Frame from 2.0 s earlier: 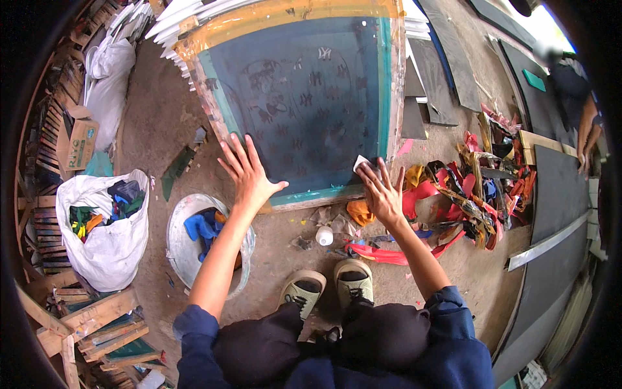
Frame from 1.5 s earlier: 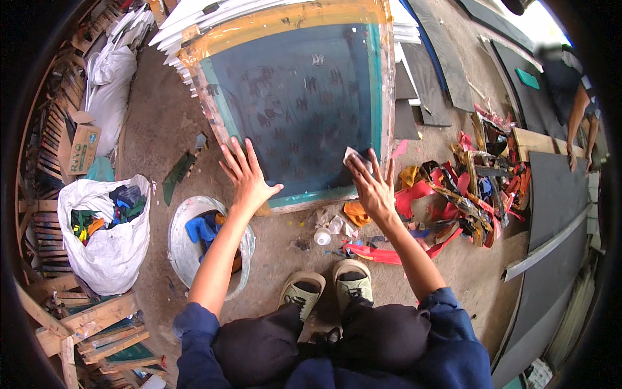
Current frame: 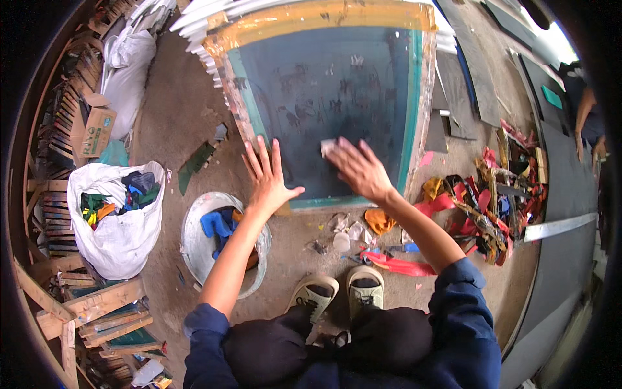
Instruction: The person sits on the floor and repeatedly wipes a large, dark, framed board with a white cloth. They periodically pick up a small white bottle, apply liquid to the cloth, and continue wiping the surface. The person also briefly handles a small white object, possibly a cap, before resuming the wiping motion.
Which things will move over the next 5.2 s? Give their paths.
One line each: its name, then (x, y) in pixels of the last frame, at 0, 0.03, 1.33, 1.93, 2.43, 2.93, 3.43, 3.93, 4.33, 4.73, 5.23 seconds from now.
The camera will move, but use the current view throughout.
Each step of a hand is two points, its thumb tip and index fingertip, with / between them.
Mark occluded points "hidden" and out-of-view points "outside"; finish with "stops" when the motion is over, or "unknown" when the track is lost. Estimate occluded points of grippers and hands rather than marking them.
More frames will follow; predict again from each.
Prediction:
dark screen-printing frame: (326, 105) (324, 107) (328, 112) (348, 97) (463, 28) (360, 88) (364, 116) (362, 125) stops
small white cloth: (329, 149) (334, 170) hidden hidden hidden hidden hidden (369, 232) (371, 225) (384, 234) (452, 287)
small white bottle: (341, 241) (341, 241) (341, 241) (341, 241) (341, 241) (341, 241) (341, 241) (341, 241) (341, 241) (344, 243) (431, 279)
left hand: (301, 190)/(271, 140) (302, 190)/(272, 140) (280, 157)/(240, 152) (284, 147)/(243, 123) (271, 131)/(199, 88) (293, 140)/(224, 123) (316, 160)/(265, 144) (334, 209)/(320, 182) (343, 245)/(338, 217) (355, 250)/(352, 237) (441, 299)/(453, 278)
right hand: (343, 174)/(330, 151) (351, 190)/(336, 171) (419, 150)/(426, 136) (463, 139)/(461, 125) (600, 182)/(596, 147) (454, 125)/(455, 118) (422, 156)/(440, 151) (368, 237)/(373, 226) (379, 232)/(381, 228) (392, 240)/(391, 237) (449, 293)/(469, 278)

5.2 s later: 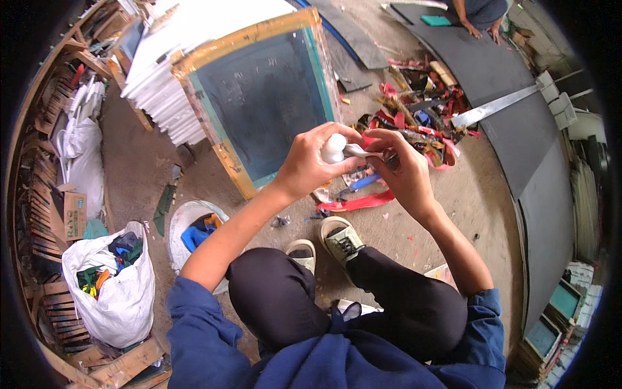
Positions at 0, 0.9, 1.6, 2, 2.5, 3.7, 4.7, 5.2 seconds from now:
small white cloth: (362, 152) (398, 138) (364, 173) (366, 168) (350, 181) (316, 139) (313, 128) (311, 124)
small white bottle: (333, 149) (373, 137) (357, 158) (349, 168) (320, 187) (305, 202) stops
left hand: (356, 162)/(352, 141) (379, 151)/(374, 128) (350, 183)/(345, 174) (355, 185)/(351, 166) (320, 194)/(319, 179) (255, 168)/(248, 161) (263, 176)/(253, 160) (266, 176)/(255, 161)
right hand: (366, 160)/(365, 136) (409, 138)/(409, 132) (359, 170)/(355, 168) (367, 165)/(362, 165) (345, 179)/(342, 180) (314, 138)/(312, 135) (316, 132)/(316, 128) (316, 127)/(313, 121)

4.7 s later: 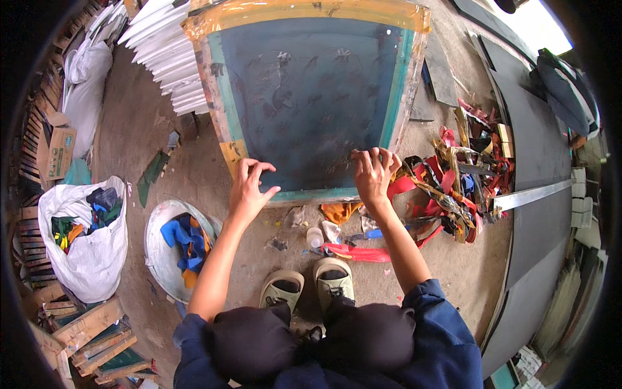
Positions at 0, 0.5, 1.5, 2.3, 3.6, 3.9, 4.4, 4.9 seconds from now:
small white cloth: (357, 156) (356, 148) (358, 164) (357, 167) (351, 150) (349, 166) (353, 162) (362, 150)

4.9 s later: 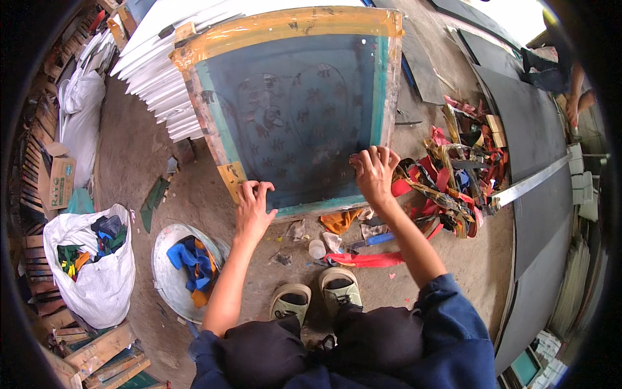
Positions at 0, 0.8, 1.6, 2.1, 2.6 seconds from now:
small white cloth: (355, 159) (358, 172) (350, 165) (345, 143) (359, 125)
right hand: (353, 167)/(352, 164) (361, 176)/(359, 170) (349, 177)/(333, 162) (345, 172)/(331, 154) (345, 158)/(343, 132)

